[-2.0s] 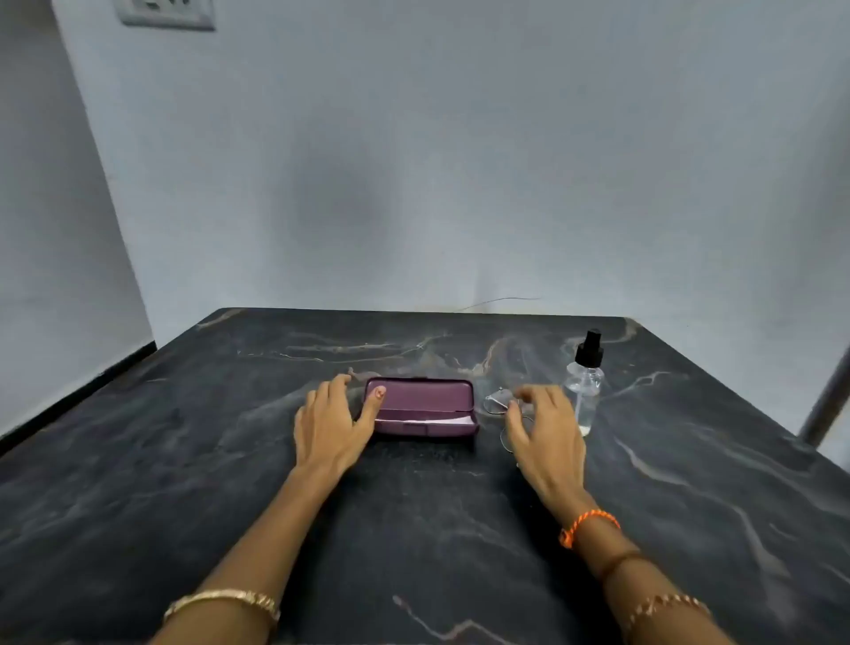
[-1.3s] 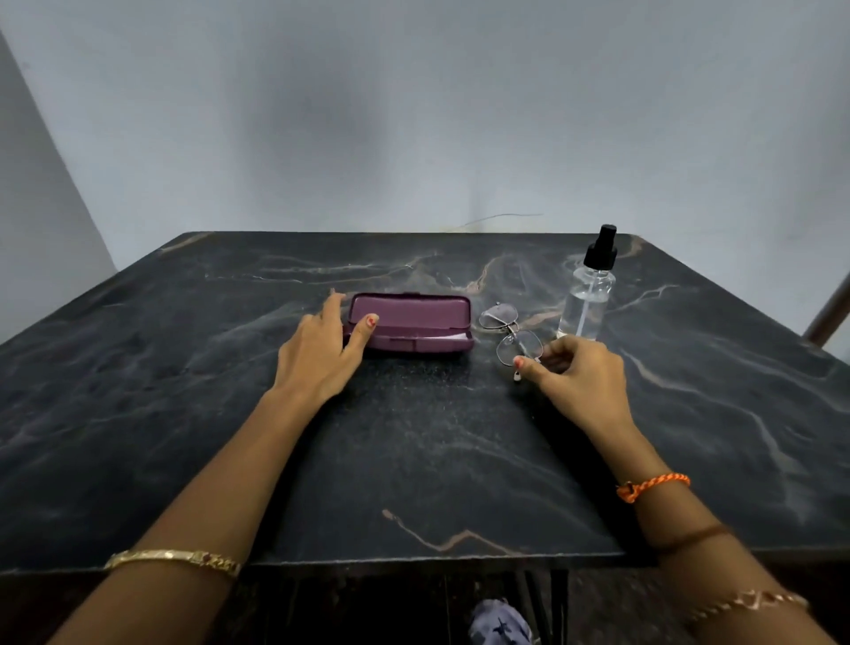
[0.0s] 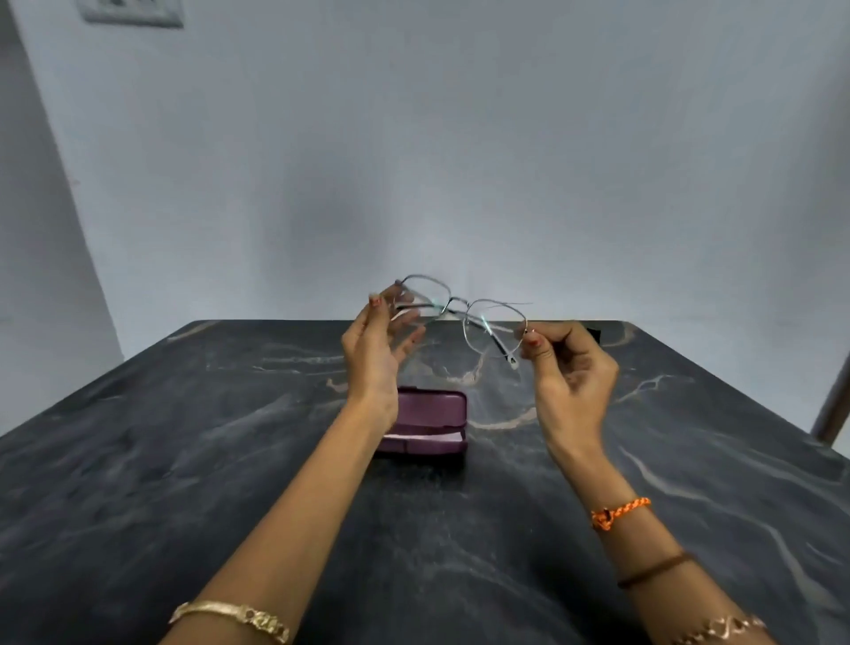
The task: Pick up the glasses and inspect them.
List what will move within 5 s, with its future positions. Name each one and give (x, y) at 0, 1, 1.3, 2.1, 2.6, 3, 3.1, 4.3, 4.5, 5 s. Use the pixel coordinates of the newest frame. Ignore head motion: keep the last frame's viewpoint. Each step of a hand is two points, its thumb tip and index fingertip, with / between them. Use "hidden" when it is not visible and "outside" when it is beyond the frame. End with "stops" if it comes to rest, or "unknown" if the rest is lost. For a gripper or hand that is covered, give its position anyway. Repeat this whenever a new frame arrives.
metal-framed glasses: (460, 311) (457, 331) (467, 328) (494, 326) (502, 362) (503, 326) (496, 323) (516, 336) (518, 337) (520, 344)
left hand: (384, 293)/(408, 288) (381, 321)/(393, 316) (386, 319)/(398, 314) (422, 339)/(422, 323) (440, 339)/(425, 313) (426, 326)/(405, 298) (419, 325)/(396, 297) (443, 344)/(440, 330) (444, 346)/(443, 331) (450, 350)/(454, 338)
right hand: (523, 327)/(524, 330) (532, 330)/(526, 333) (547, 324)/(541, 326) (578, 317)/(568, 307) (593, 313)/(587, 304) (591, 325)/(574, 302) (576, 327)/(558, 305) (592, 336)/(576, 314) (592, 338)/(578, 315) (580, 338)/(576, 317)

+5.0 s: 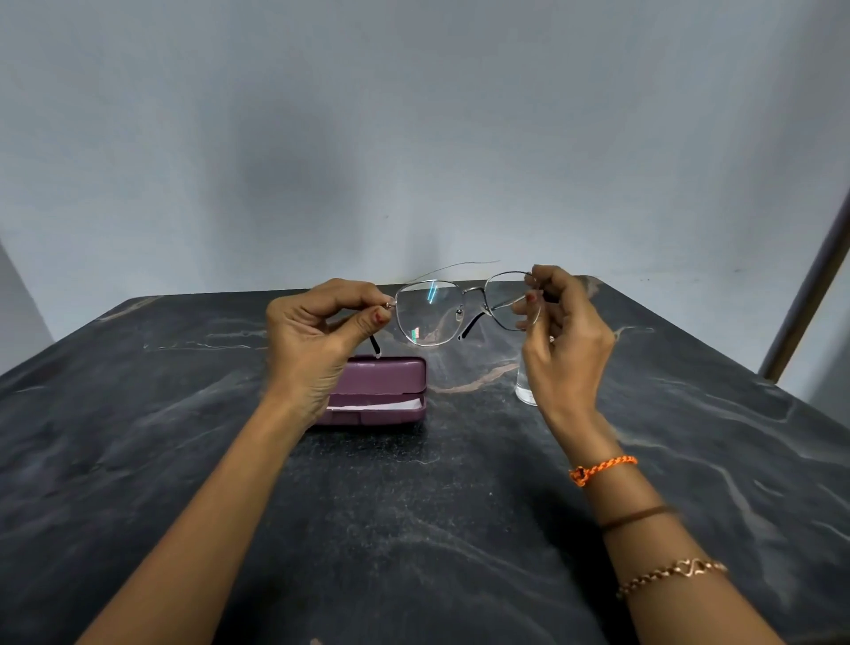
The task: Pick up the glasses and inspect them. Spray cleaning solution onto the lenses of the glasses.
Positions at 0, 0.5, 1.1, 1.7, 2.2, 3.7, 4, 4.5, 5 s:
metal-framed glasses: (473, 302) (462, 295) (465, 281) (468, 281) (474, 283) (457, 270) (450, 270) (434, 257) (322, 254)
clear spray bottle with black nozzle: (525, 372) (525, 372) (533, 336) (511, 336) (506, 332) (547, 342) stops
left hand: (394, 312)/(396, 299) (388, 283)/(388, 268) (405, 267)/(391, 242) (411, 269)/(399, 243) (414, 272)/(403, 244) (393, 264)/(376, 241) (388, 263)/(371, 242) (371, 247)/(354, 228) (258, 246)/(245, 231)
right hand: (538, 293)/(533, 270) (495, 311)/(530, 286) (511, 335)/(543, 265) (491, 329)/(505, 258) (482, 324)/(500, 251) (528, 330)/(582, 268) (518, 333)/(567, 274) (493, 318)/(533, 277) (380, 356)/(377, 359)

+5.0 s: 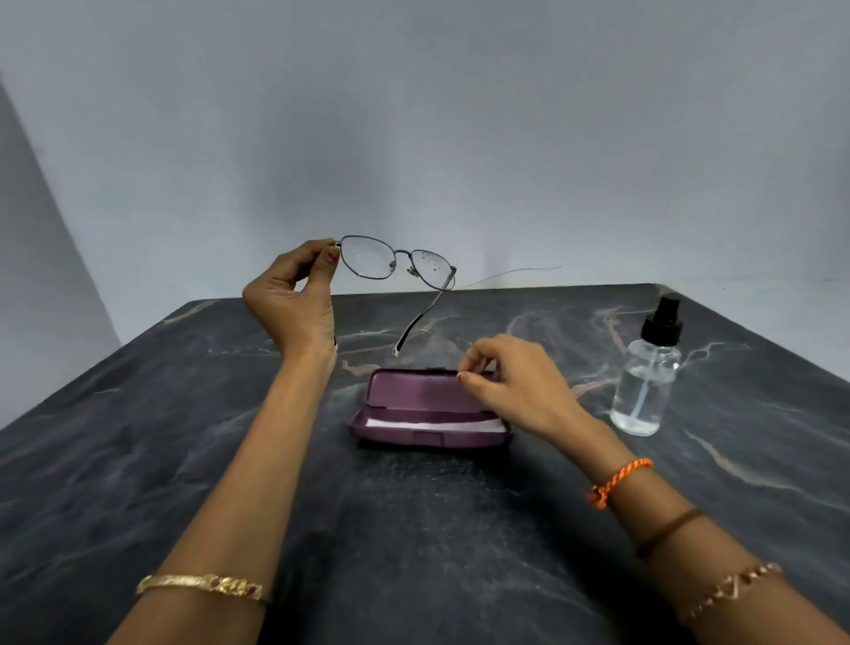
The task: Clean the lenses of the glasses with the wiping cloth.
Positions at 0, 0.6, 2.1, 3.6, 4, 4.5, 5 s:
metal-framed glasses: (402, 261) (410, 270) (430, 268) (511, 267) (508, 261) (534, 279) (529, 292)
white wiping cloth: (433, 426) (433, 426) (481, 356) (554, 302) (553, 301) (552, 305) (538, 308)
left hand: (338, 252)/(327, 236) (350, 257)/(339, 242) (364, 252)/(351, 233) (439, 239)/(438, 225) (433, 234)/(430, 224) (457, 266)/(469, 248) (448, 276)/(454, 248)
right hand: (460, 371)/(457, 374) (473, 418)/(491, 415) (515, 341)/(506, 349) (563, 310)/(571, 284) (580, 286)/(568, 286) (568, 297)/(573, 289) (560, 287)/(554, 284)

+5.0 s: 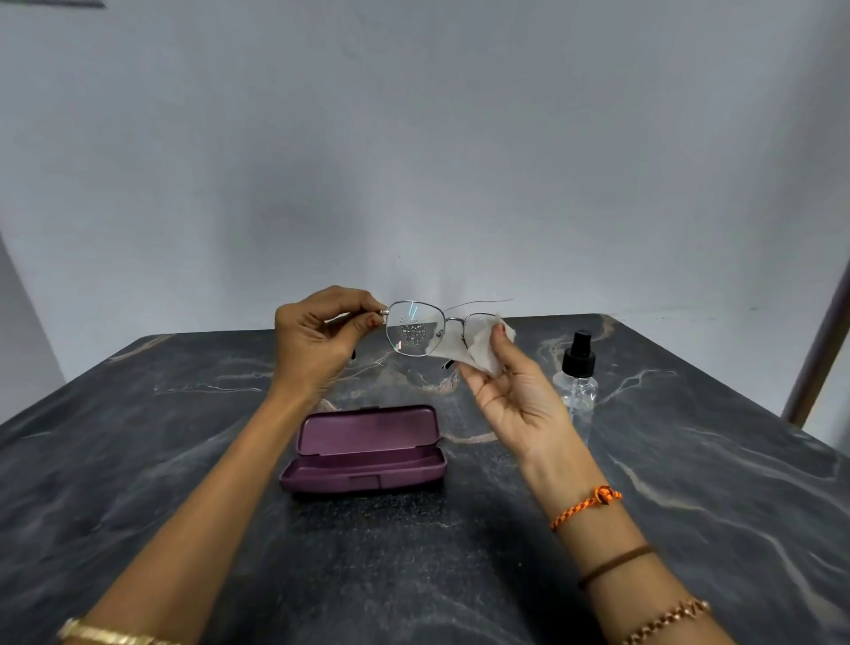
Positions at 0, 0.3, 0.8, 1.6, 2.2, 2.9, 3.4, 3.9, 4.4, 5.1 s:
metal-framed glasses: (454, 330) (456, 332) (447, 332) (460, 334) (462, 339) (457, 342) (453, 337) (455, 339) (457, 335) (462, 350)
white wiping cloth: (477, 342) (479, 339) (478, 344) (493, 339) (494, 339) (503, 337) (494, 344) (498, 340) (505, 334) (512, 338)
left hand: (380, 316)/(382, 290) (383, 319)/(382, 290) (374, 316)/(374, 288) (392, 336)/(391, 323) (396, 342)/(395, 337) (390, 343)/(390, 335) (386, 344)/(388, 330) (388, 342)/(391, 320) (388, 343)/(391, 332) (397, 364)/(398, 349)
right hand: (485, 325)/(478, 323) (485, 325)/(475, 320) (470, 334)/(466, 332) (477, 334)/(486, 318) (479, 328)/(487, 317) (502, 315)/(497, 316) (482, 328)/(487, 319) (488, 326)/(491, 320) (503, 314)/(499, 318) (510, 315)/(504, 320)

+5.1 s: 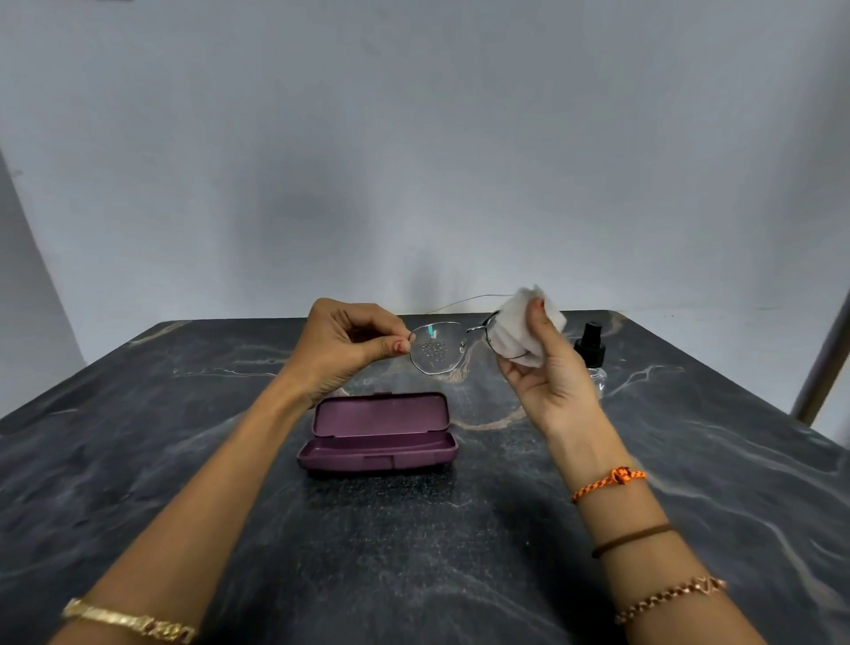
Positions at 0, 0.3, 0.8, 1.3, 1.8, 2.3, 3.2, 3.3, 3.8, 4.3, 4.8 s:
metal-framed glasses: (475, 338) (489, 325) (472, 320) (480, 327) (476, 331) (460, 325) (477, 331) (481, 328) (458, 322) (476, 323) (475, 324)
white wiping cloth: (523, 327) (518, 329) (525, 321) (509, 332) (521, 326) (495, 341) (515, 329) (513, 330) (503, 343) (515, 334) (511, 328)
left hand: (413, 349)/(414, 335) (428, 328)/(432, 306) (410, 326)/(411, 309) (415, 327)/(417, 303) (415, 333)/(417, 314) (396, 320)/(401, 299) (412, 327)/(415, 306) (420, 329)/(420, 305) (392, 318)/(394, 293) (416, 331)/(417, 312) (411, 329)/(415, 309)
right hand: (523, 305)/(516, 309) (505, 316)/(514, 305) (524, 300)/(520, 299) (494, 320)/(504, 305) (518, 307)/(517, 307) (483, 325)/(489, 313) (506, 310)/(505, 315) (499, 317)/(507, 316) (489, 326)/(501, 317) (504, 312)/(513, 304) (500, 310)/(511, 305)

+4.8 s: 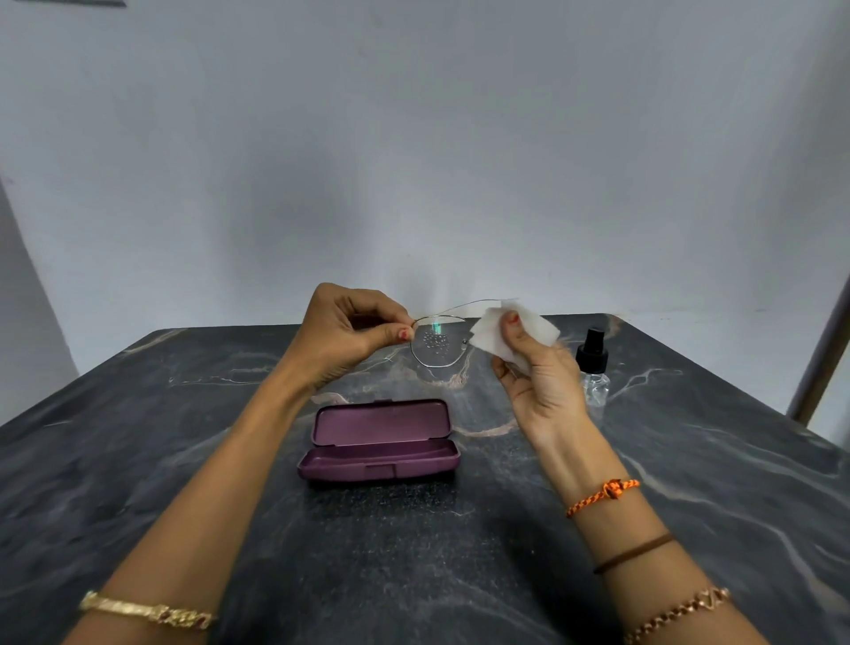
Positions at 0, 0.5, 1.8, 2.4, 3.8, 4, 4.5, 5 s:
metal-framed glasses: (477, 331) (477, 332) (472, 326) (462, 313) (491, 314) (484, 307) (485, 307) (497, 315)
white wiping cloth: (513, 334) (522, 337) (506, 337) (522, 332) (488, 349) (487, 347) (485, 346) (474, 347)
left hand: (413, 336)/(416, 317) (412, 341)/(416, 330) (406, 318)/(408, 302) (397, 304)/(399, 302) (433, 329)/(439, 323) (428, 327)/(431, 322) (426, 325)/(432, 320) (441, 333)/(445, 325)
right hand: (502, 317)/(512, 311) (510, 314)/(522, 306) (494, 319)/(502, 308) (523, 311)/(521, 314) (519, 332)/(488, 320) (516, 333)/(483, 311) (511, 331)/(474, 310) (465, 328)/(450, 318)

